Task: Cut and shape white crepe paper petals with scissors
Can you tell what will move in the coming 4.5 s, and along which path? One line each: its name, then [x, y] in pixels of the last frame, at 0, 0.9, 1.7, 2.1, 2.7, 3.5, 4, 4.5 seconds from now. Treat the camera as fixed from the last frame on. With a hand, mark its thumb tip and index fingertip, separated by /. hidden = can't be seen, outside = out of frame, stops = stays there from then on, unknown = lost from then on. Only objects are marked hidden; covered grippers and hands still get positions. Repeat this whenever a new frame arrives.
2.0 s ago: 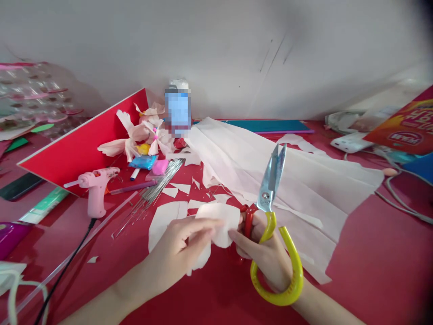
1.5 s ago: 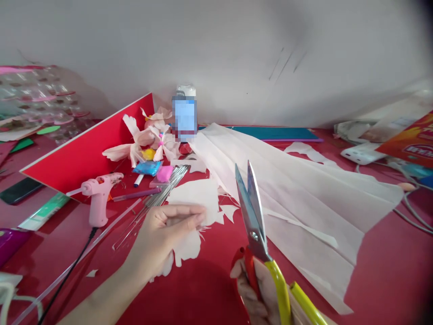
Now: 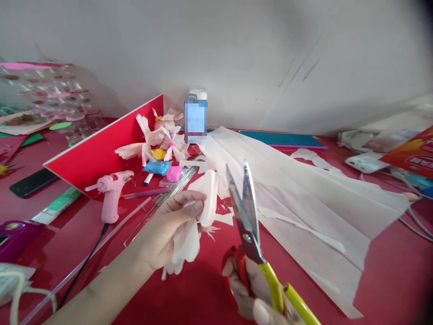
scissors with yellow and red handles: [248, 239] [272, 186] [281, 188] [282, 186] [285, 187] [280, 188] [271, 186] [259, 189]
white crepe paper petal cutout: [202, 201] [219, 230] [221, 223] [222, 217] [221, 219] [222, 217] [218, 212] [214, 208]
left hand: [206, 205]/[201, 201] [220, 232]/[215, 226] [222, 228]/[219, 221] [222, 226]/[221, 219] [225, 225]/[220, 218] [223, 224]/[219, 219] [226, 221]/[219, 216] [226, 220]/[220, 217]
right hand: [235, 265]/[222, 277] [234, 227]/[243, 234] [239, 223]/[247, 220] [241, 222]/[244, 212] [237, 221]/[247, 215] [235, 225]/[246, 222] [236, 219]/[248, 216] [225, 215]/[238, 216]

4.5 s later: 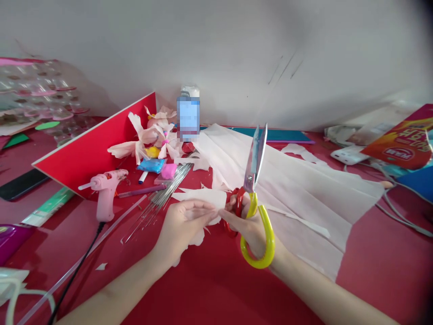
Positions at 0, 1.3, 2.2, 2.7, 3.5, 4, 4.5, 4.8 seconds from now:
scissors with yellow and red handles: [250, 181] [254, 180] [271, 182] [269, 184] [270, 185] [265, 186] [272, 183] [270, 182]
left hand: [219, 212]/[215, 210] [216, 209]/[212, 206] [212, 210]/[209, 205] [211, 209]/[207, 203] [216, 214]/[212, 210] [221, 217]/[218, 217] stops
right hand: [219, 208]/[232, 208] [222, 211]/[234, 210] [227, 217]/[243, 210] [227, 220]/[242, 212] [227, 214]/[242, 210] [223, 215]/[240, 210] [231, 209]/[244, 209] [233, 207]/[244, 209]

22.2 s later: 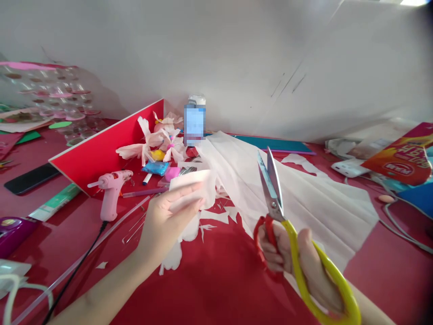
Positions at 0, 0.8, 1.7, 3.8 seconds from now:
scissors with yellow and red handles: [274, 206] [269, 196] stops
white crepe paper petal cutout: [198, 188] [179, 190] [230, 230] [231, 238]
white crepe paper petal piece: [178, 246] [178, 246] [183, 233] [184, 202]
left hand: [205, 200]/[201, 185] [178, 185]/[184, 175] [193, 232]/[199, 197] [179, 201]/[186, 196]
right hand: [293, 216]/[274, 243] [269, 208]/[280, 211] [238, 220]/[241, 226] [264, 247]/[249, 243]

